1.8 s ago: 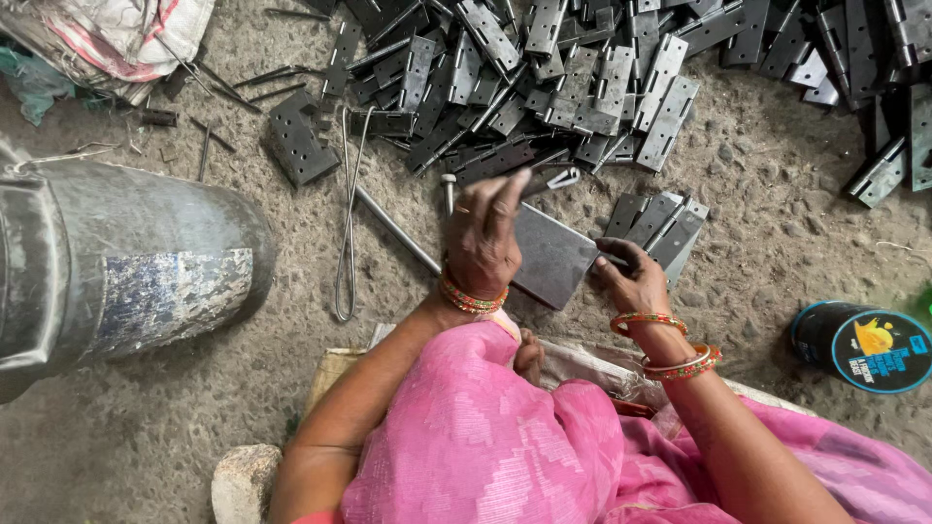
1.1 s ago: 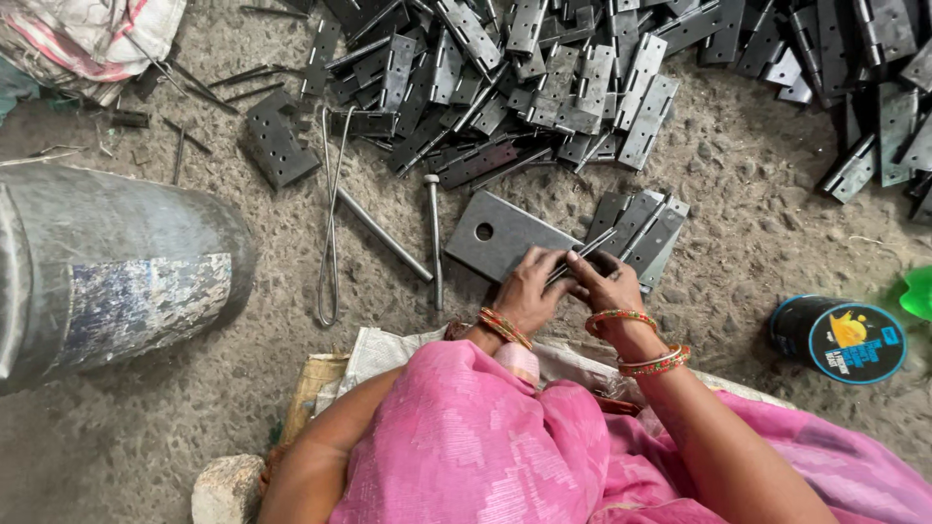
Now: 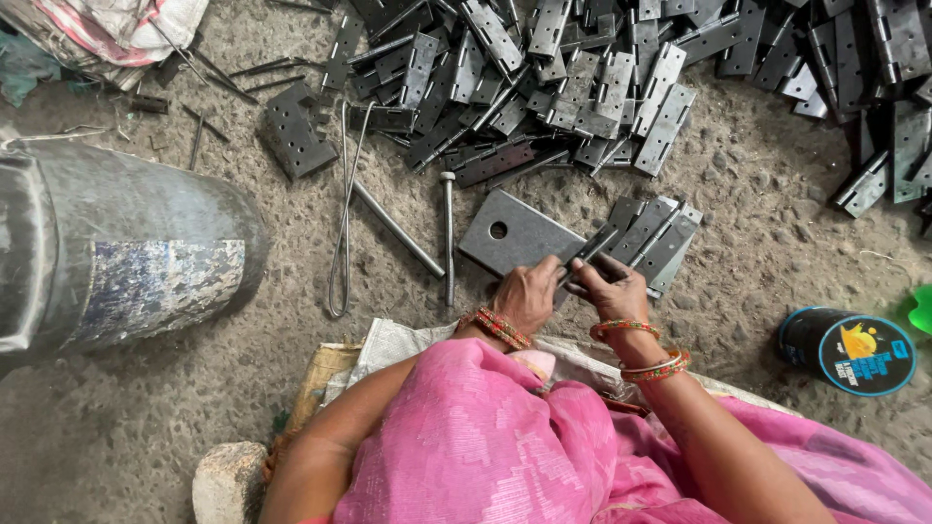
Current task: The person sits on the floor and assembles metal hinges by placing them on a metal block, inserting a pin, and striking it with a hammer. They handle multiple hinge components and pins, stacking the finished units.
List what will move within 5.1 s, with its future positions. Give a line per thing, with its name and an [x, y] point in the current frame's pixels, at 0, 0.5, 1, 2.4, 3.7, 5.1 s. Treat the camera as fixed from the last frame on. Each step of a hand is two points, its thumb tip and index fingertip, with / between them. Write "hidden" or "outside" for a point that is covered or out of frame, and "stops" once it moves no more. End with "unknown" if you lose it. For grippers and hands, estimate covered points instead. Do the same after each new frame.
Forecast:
small metal hammer: [449, 230] [434, 224] [423, 225] [486, 197] [430, 209] [407, 199]
dark steel hinge: [587, 255] [560, 209] [550, 226] [527, 236] [561, 227] [647, 238]
dark steel hinge: [494, 162] [494, 162] [494, 162] [494, 162] [494, 162] [516, 138]
left hand: [562, 271]/[561, 272] [477, 262]/[455, 241] [447, 229]/[443, 242] [490, 228]/[479, 231] [438, 229]/[440, 247] [501, 143]/[501, 131]
right hand: [582, 263]/[583, 254] [569, 229]/[582, 199] [570, 238]/[581, 226] [554, 235]/[561, 230] [578, 241]/[598, 211] [643, 246]/[645, 236]

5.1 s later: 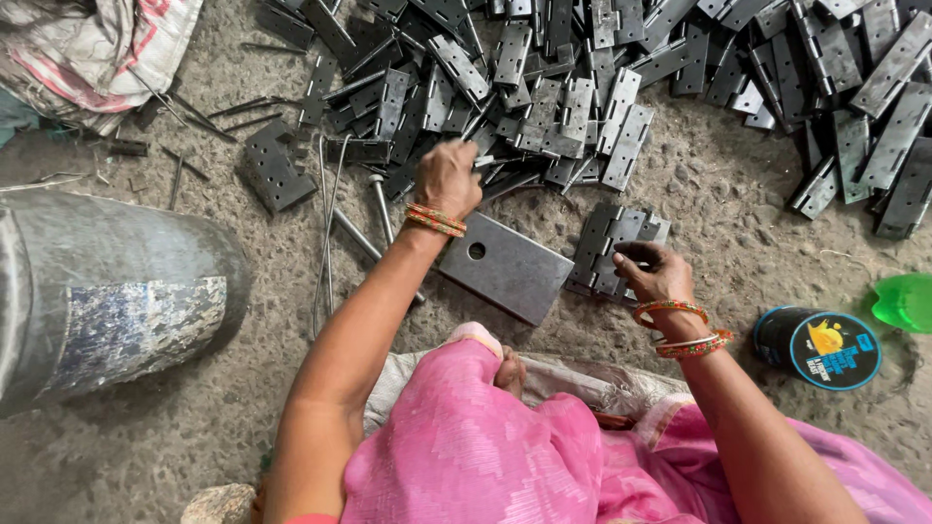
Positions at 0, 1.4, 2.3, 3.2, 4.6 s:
small metal hammer: [387, 226] [387, 226] [394, 227] [365, 203] [479, 261]
dark steel hinge: [488, 163] [560, 268] [532, 228] [522, 242] [515, 250]
left hand: [474, 169]/[474, 158] [538, 283]/[537, 287] [430, 267]/[392, 253] [410, 234]/[421, 225] [481, 280]/[468, 291]
right hand: [618, 258]/[619, 249] [563, 265]/[561, 253] [542, 242]/[549, 218] [542, 249]/[550, 241] [541, 260]/[545, 256]

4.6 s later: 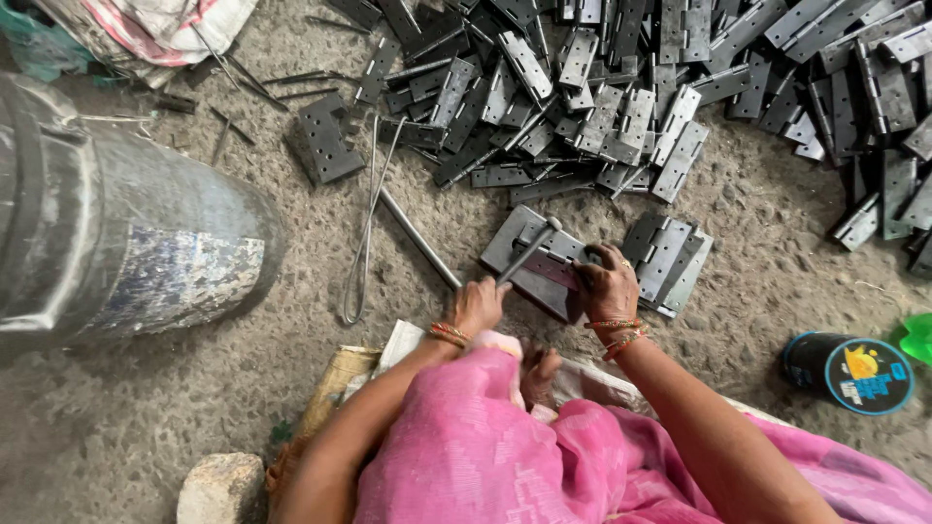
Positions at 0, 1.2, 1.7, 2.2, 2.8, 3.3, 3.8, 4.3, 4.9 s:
small metal hammer: [523, 256] [459, 236] [467, 213] [467, 227] [467, 227] [467, 227] [467, 227] [449, 225] [542, 227]
dark steel hinge: [558, 250] [625, 263] [675, 268] stops
dark steel hinge: [552, 188] [552, 188] [552, 188] [560, 181] [560, 185] [545, 248] [583, 239] [581, 230] [579, 231]
left hand: [510, 279]/[494, 289] [462, 248]/[453, 265] [476, 232]/[463, 220] [548, 186]/[556, 173] [523, 201]/[542, 171] [519, 261]/[526, 251] [487, 230]/[481, 214] [455, 246]/[446, 243] [526, 259]/[526, 237]
right hand: [574, 265]/[577, 262] [626, 278]/[654, 263] [679, 286]/[697, 289] [673, 280]/[684, 270] [631, 273]/[636, 261] [596, 286]/[601, 270] [565, 255]/[565, 234] [558, 232]/[558, 214] [557, 234]/[557, 216]

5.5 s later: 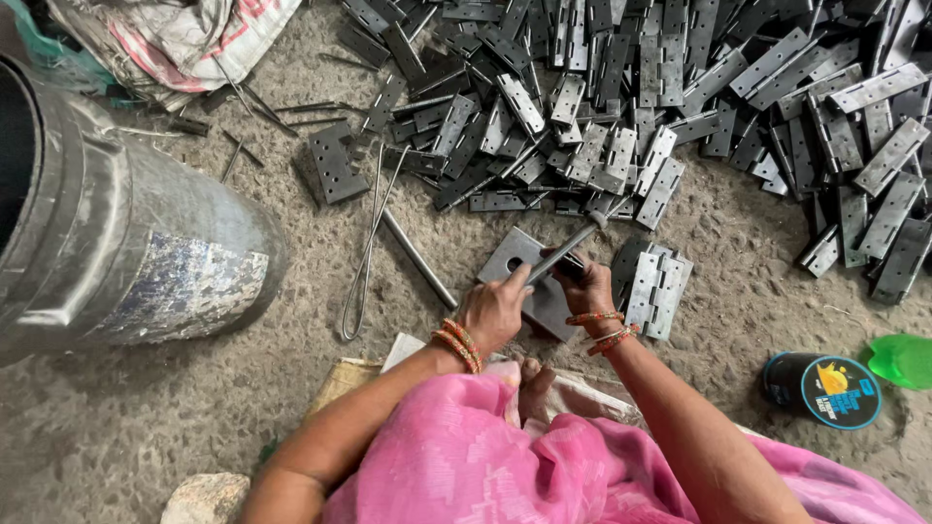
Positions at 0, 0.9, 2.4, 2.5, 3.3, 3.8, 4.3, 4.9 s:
small metal hammer: [558, 253] [535, 165] [453, 238] [451, 258] stops
dark steel hinge: [566, 266] [560, 264] [588, 281] [578, 283] [537, 239] [583, 287] [565, 291] [572, 296]
left hand: [531, 279]/[531, 251] [500, 237]/[496, 205] [478, 266]/[465, 245] [531, 303]/[519, 265] [519, 261]/[515, 254] [563, 310]/[550, 302] [536, 292]/[534, 285] [531, 298]/[528, 303]
right hand: [548, 266]/[545, 248] [541, 266]/[537, 248] [592, 262]/[591, 264] [579, 262]/[577, 267] [583, 287]/[572, 284] [575, 291]/[569, 289] [570, 299]/[563, 292] [587, 294]/[581, 291]

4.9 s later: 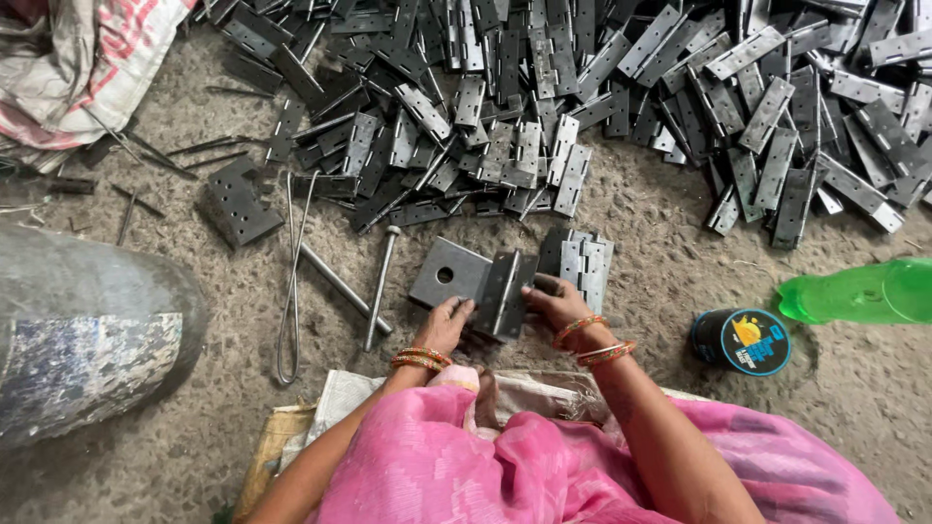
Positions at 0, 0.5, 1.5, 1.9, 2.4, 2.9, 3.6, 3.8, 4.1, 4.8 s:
small metal hammer: [382, 279] [382, 279] [382, 279] [382, 279] [382, 279] [382, 279] [382, 279] [382, 279] [387, 269] [402, 239]
dark steel hinge: [504, 294] [605, 279] stops
dark steel hinge: hidden hidden [446, 210] [382, 155] [462, 273] [522, 279] [512, 289] [512, 287] [505, 224] [487, 242]
left hand: [472, 300]/[471, 305] [487, 255]/[472, 256] [448, 219]/[452, 218] [409, 194]/[388, 175] [460, 303]/[452, 294] [512, 308]/[501, 293] [509, 322]/[491, 288] [502, 312]/[482, 275] [396, 310]/[381, 291] [403, 261]/[394, 264]
right hand: [523, 287]/[518, 284] [620, 257]/[618, 252] [542, 268]/[534, 262] [515, 291]/[504, 289] [496, 310]/[490, 304] [529, 280]/[509, 287] [521, 292]/[505, 304] [518, 280]/[507, 288] [498, 242]/[511, 209] [489, 245]/[489, 226]

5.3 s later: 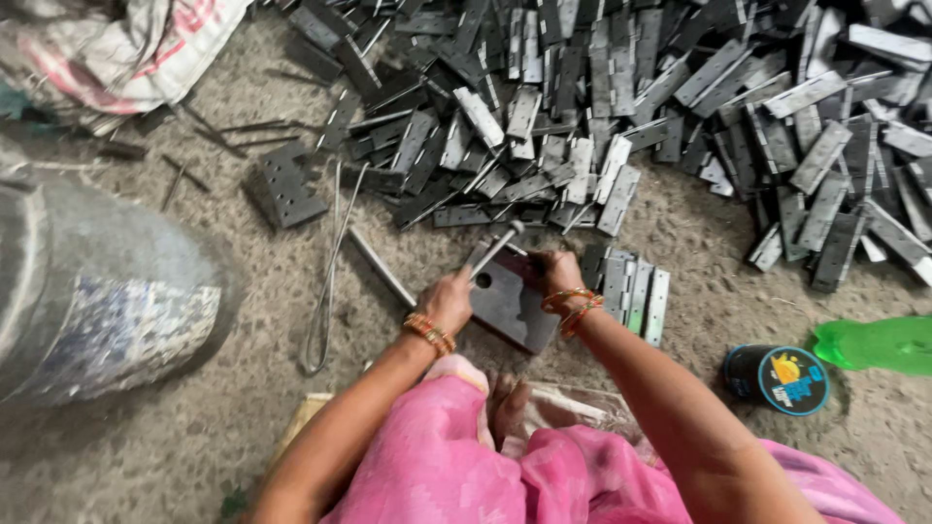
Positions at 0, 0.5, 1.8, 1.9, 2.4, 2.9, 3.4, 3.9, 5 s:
small metal hammer: [488, 253] [472, 203] [462, 278] [476, 292] [439, 290] [466, 229] [531, 288] [533, 282] [409, 266]
dark steel hinge: [527, 259] [503, 278] [526, 274] [530, 274] [543, 275] [537, 277] [536, 286] [544, 289] hidden
stack of opened hinges: [629, 294] [629, 294] [629, 294] [629, 294] [629, 294] [629, 294] [629, 294] [629, 294] [610, 293]
left hand: [471, 281]/[469, 272] [450, 255]/[446, 240] [444, 308]/[439, 310] [453, 321]/[438, 324] [433, 305]/[422, 319] [449, 274]/[450, 272] [509, 314]/[506, 301] [506, 315]/[501, 295] [604, 286]/[561, 240]
right hand: [517, 263]/[517, 249] [517, 289]/[522, 274] [532, 297]/[555, 272] [534, 296]/[552, 272] [547, 269]/[542, 259] [531, 276]/[539, 263] [533, 292]/[538, 278] [536, 290]/[542, 272] [601, 297]/[651, 271]

